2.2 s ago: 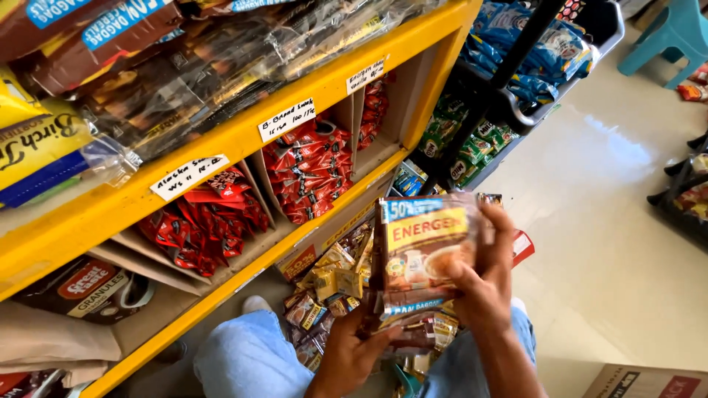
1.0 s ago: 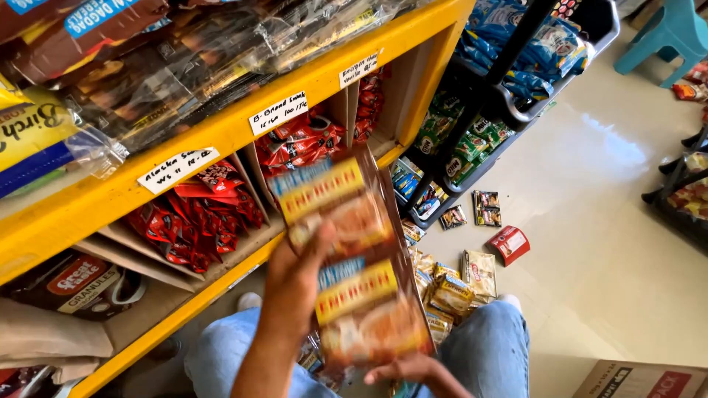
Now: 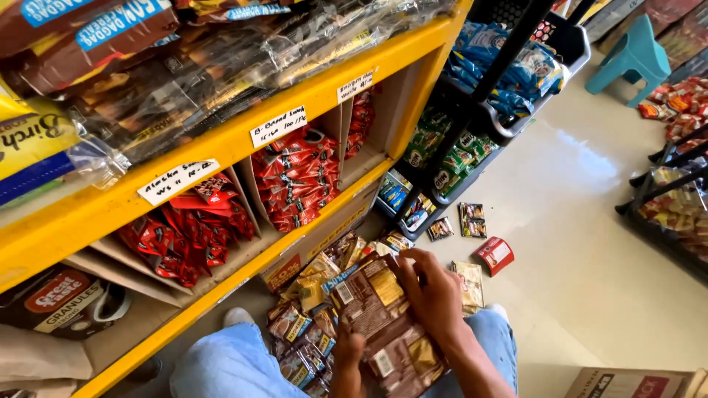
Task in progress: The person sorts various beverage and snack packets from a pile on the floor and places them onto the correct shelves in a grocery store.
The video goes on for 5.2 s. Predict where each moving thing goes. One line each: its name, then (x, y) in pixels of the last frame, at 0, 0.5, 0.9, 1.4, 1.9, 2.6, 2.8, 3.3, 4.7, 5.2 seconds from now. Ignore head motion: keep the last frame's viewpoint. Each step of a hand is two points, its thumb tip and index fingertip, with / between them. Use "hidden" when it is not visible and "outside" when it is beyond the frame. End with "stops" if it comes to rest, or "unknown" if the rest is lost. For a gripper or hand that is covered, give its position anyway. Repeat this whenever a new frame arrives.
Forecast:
brown Energen sachet bundle: (385, 326) (375, 309) (425, 143) outside outside outside stops
brown Energen sachet bundle: hidden hidden hidden hidden hidden hidden hidden (308, 350) (310, 349) (323, 331)
left hand: (353, 332)/(353, 310) (345, 333)/(340, 316) (417, 143)/(390, 79) outside outside outside (405, 176)/(405, 159) (332, 347)/(328, 349) (308, 360)/(294, 355) (311, 325)/(309, 326)
right hand: (402, 263)/(405, 254) (401, 340)/(405, 307) (454, 181)/(450, 139) outside outside outside (463, 61)/(455, 61) (379, 278)/(377, 278) (318, 353)/(319, 341) (333, 314)/(330, 308)

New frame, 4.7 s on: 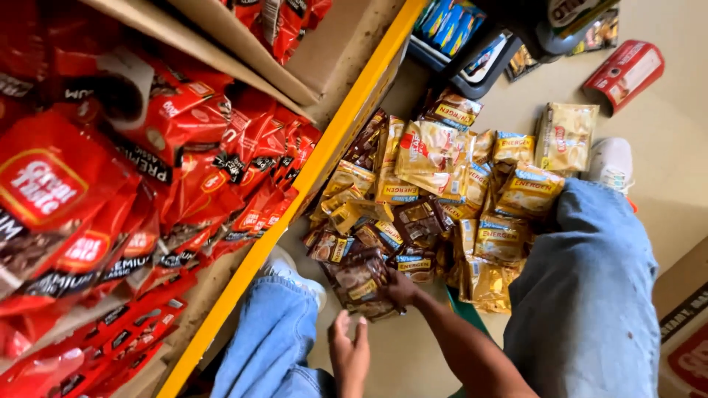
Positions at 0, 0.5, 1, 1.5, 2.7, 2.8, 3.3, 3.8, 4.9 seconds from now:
brown Energen sachet bundle: (363, 285) (370, 307) (381, 380) outside hidden hidden hidden hidden hidden
left hand: (362, 320)/(344, 311) (350, 317)/(349, 300) (340, 387)/(345, 336) unknown
right hand: (373, 289)/(371, 271) (377, 285)/(372, 262) outside/(426, 343) (515, 392)/(482, 304) unknown

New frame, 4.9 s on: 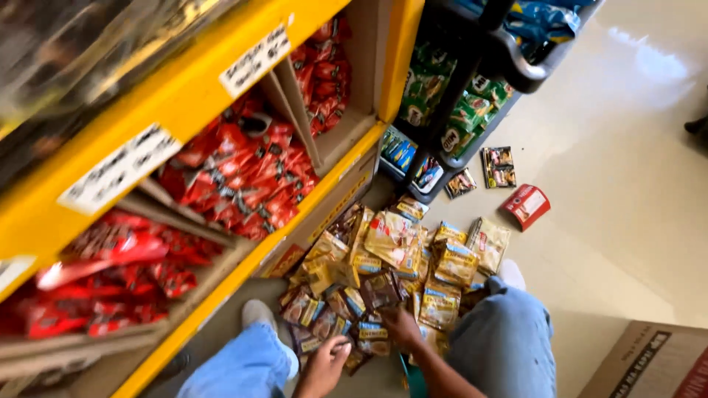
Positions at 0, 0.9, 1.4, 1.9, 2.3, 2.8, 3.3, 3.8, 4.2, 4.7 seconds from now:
brown Energen sachet bundle: (348, 221) (343, 204) (335, 223) (353, 224) (346, 263) (351, 316) (363, 340) (358, 321) (382, 218) hidden
right hand: (382, 315)/(387, 319) (345, 206)/(358, 177) (331, 234)/(332, 225) (341, 254)/(350, 253) (359, 279)/(357, 278) (364, 309)/(376, 289) (364, 348)/(358, 317) (386, 355)/(382, 328) (448, 277)/(432, 227) unknown

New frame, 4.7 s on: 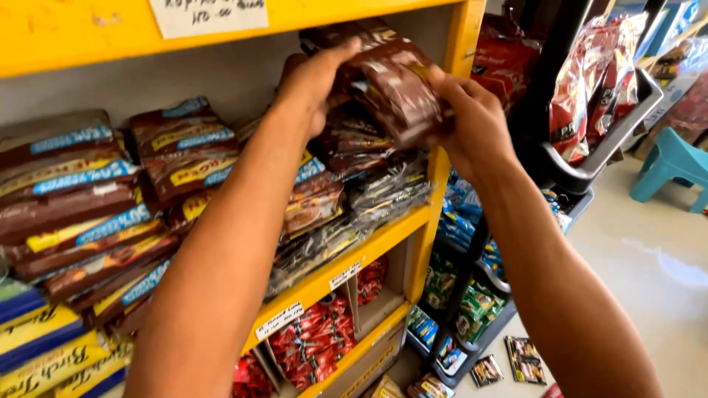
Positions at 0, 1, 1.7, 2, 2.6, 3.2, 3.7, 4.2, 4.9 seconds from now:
brown Energen sachet bundle: (382, 77) (389, 78) (383, 118) hidden hidden hidden hidden hidden hidden
brown Energen sachet bundle: (429, 387) (429, 387) (429, 387) (429, 387) (429, 387) (440, 378) (431, 384) outside outside
left hand: (360, 44)/(358, 55) (350, 64)/(341, 65) unknown
right hand: (437, 70)/(428, 78) (378, 113)/(379, 81) (401, 139)/(403, 112) (445, 233)/(443, 221) outside outside outside outside outside

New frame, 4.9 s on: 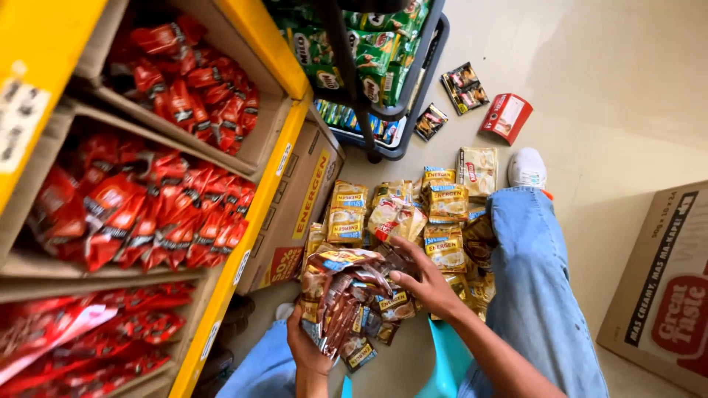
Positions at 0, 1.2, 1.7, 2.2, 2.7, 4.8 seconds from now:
brown Energen sachet bundle: (345, 290) (361, 274) (382, 252) (385, 283) (338, 256) hidden
left hand: (298, 305)/(318, 282) (347, 267)/(342, 278) (349, 313)/(327, 292) (358, 302)/(361, 275) (278, 295)/(285, 261) unknown
right hand: (393, 276)/(392, 241) (390, 307)/(360, 280) (437, 250)/(387, 246) (400, 250)/(370, 262) (376, 319)/(365, 271) outside

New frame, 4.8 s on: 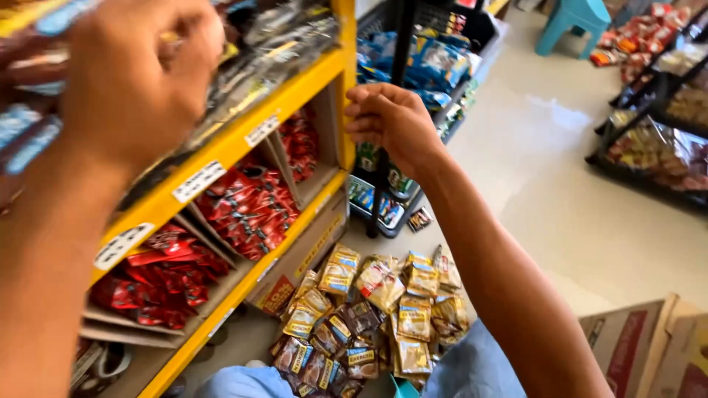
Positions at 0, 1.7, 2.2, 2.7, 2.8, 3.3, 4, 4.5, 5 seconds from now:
black Kopiko sachet strip: hidden (432, 194) (399, 243) (393, 260) (388, 263) (383, 281) (372, 301) (383, 295) (332, 349)
small black Kopiko sachet: (419, 219) (407, 215) (386, 248) (375, 262) (369, 267) (356, 283) (333, 311) (333, 311) hidden
right hand: (364, 91)/(354, 95) (409, 212)/(424, 193) (398, 250)/(399, 251) (385, 270)/(386, 269) (384, 274)/(383, 273) (390, 296)/(396, 304) (383, 337)/(383, 334) (389, 337)/(384, 321) (376, 330)/(373, 329)

